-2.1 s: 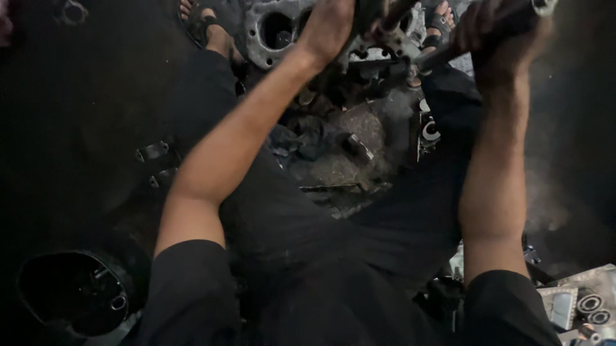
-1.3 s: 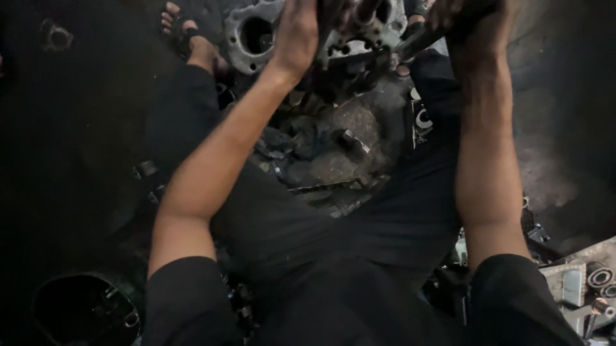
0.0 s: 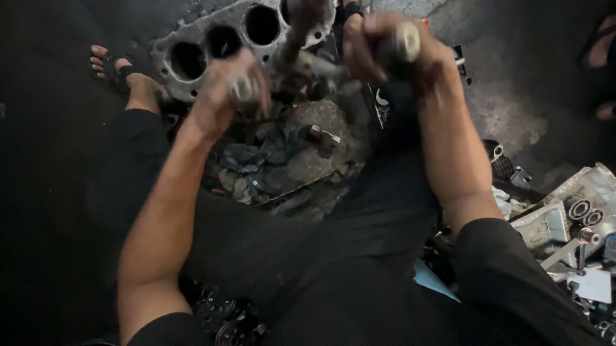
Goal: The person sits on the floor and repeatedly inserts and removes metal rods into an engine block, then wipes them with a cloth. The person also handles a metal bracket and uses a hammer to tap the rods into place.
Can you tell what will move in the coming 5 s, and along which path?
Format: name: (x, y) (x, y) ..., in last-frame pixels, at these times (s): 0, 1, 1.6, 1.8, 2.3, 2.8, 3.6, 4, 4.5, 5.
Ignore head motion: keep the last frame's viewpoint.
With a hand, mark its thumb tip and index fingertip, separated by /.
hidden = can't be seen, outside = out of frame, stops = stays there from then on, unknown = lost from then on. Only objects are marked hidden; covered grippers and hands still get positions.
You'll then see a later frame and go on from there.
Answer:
motorcycle fork assembly with metal rods: (303, 67) (314, 76) (275, 32) stops
left hand: (231, 79)/(268, 87) (264, 108)/(273, 147) (194, 9)/(207, 12) (159, 5)/outside outside (81, 14)/(96, 10) (71, 41)/(86, 69) (73, 33)/(87, 68) (68, 35)/(84, 69) (68, 35)/(83, 68)
right hand: (361, 45)/(366, 87) (367, 83)/(371, 115) outside outside outside outside outside outside outside outside

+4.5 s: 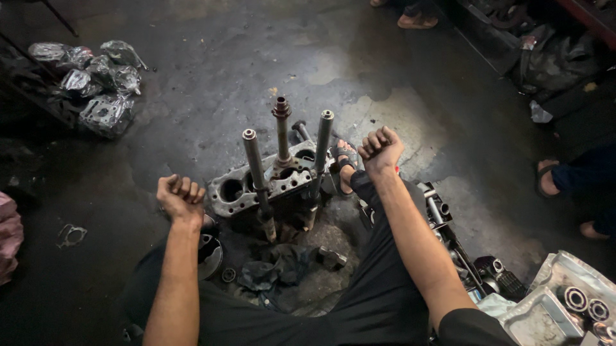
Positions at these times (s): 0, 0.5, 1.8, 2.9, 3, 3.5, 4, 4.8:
left hand: (173, 176)/(173, 194) (172, 177)/(172, 194) (175, 174)/(176, 191) (183, 171)/(185, 185) (184, 171)/(186, 186) (185, 170)/(187, 185) (186, 168)/(187, 183) (189, 167)/(190, 183)
right hand: (385, 127)/(385, 141) (385, 129)/(384, 143) (378, 129)/(370, 137) (376, 130)/(369, 138) stops

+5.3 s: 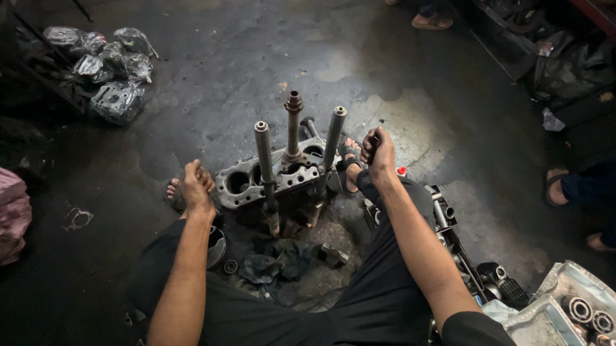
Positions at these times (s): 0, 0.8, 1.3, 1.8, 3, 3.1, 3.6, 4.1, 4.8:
right hand: (381, 127)/(372, 137) (378, 128)/(370, 138) (377, 127)/(368, 138) (377, 127)/(368, 137) (375, 128)/(366, 139) (374, 128)/(366, 139) (371, 130)/(361, 140) (370, 128)/(361, 140) (364, 135)/(356, 126)

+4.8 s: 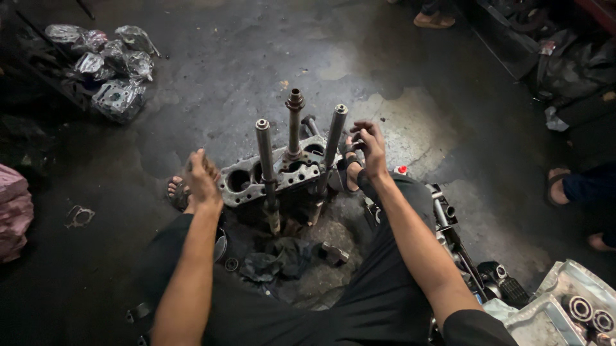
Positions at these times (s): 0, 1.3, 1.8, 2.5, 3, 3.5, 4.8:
motorcycle fork assembly with metal rods: (295, 160) (302, 176) (300, 180) (304, 181) (300, 180) (307, 167) (313, 187)
left hand: (200, 150)/(202, 167) (272, 154)/(283, 157) (278, 169)/(271, 158) (279, 178)/(272, 167) (275, 168)/(276, 158) (286, 144)/(284, 139) (293, 194)/(293, 193)
right hand: (365, 132)/(357, 124) (361, 142)/(345, 133) (353, 148)/(348, 144) (354, 159)/(354, 166) (352, 146)/(350, 157) (357, 131)/(353, 143) (370, 190)/(344, 187)

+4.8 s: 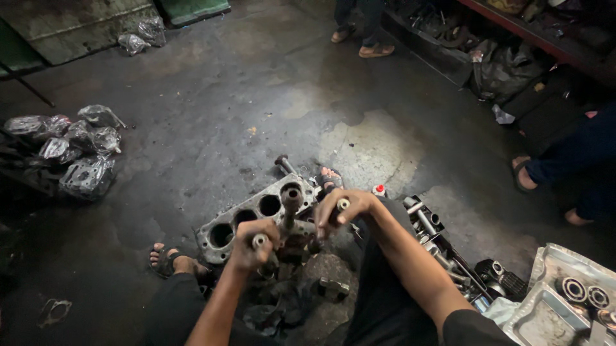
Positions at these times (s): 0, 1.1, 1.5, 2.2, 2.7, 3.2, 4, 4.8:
motorcycle fork assembly with metal rods: (291, 231) (287, 225) (287, 225) (290, 232) (289, 240) (297, 276) (249, 168) (252, 183)
left hand: (273, 242)/(273, 241) (276, 231)/(263, 240) (278, 229)/(265, 241) (285, 236)/(270, 252) (282, 244)/(268, 255) (266, 281)/(264, 291) (288, 147)/(277, 151) (271, 201)/(266, 199)
right hand: (341, 224)/(319, 226) (329, 202)/(326, 203) (327, 203)/(324, 202) (331, 210)/(332, 220) (323, 197)/(330, 208) (326, 282)/(335, 277) (288, 220)/(277, 224) (267, 226)/(269, 231)

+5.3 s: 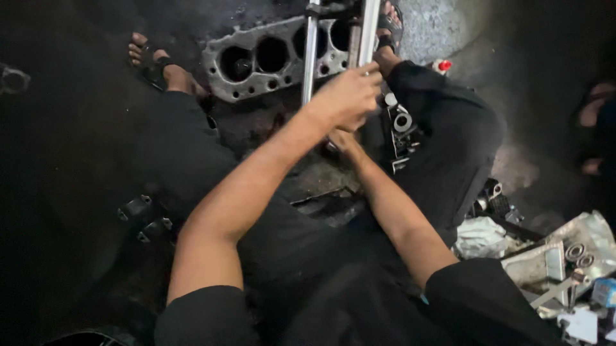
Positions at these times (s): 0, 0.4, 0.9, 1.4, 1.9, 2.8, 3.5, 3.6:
motorcycle fork assembly with metal rods: (345, 24) (349, 7) (337, 3) stops
short sledge hammer: (332, 147) (332, 147) (333, 149) (349, 122) (380, 113) (381, 165) (231, 49) (243, 42)
left hand: (359, 113)/(362, 103) (365, 84)/(363, 74) (254, 6)/(240, 8) outside (266, 55)/(249, 47) outside outside/(25, 17) outside/(45, 23)
right hand: (320, 119)/(325, 125) (329, 146)/(334, 152) (322, 145)/(326, 153) (343, 140)/(344, 151) (407, 136)/(382, 162) (333, 174)/(339, 168) (183, 60)/(193, 54) (196, 59)/(207, 58)

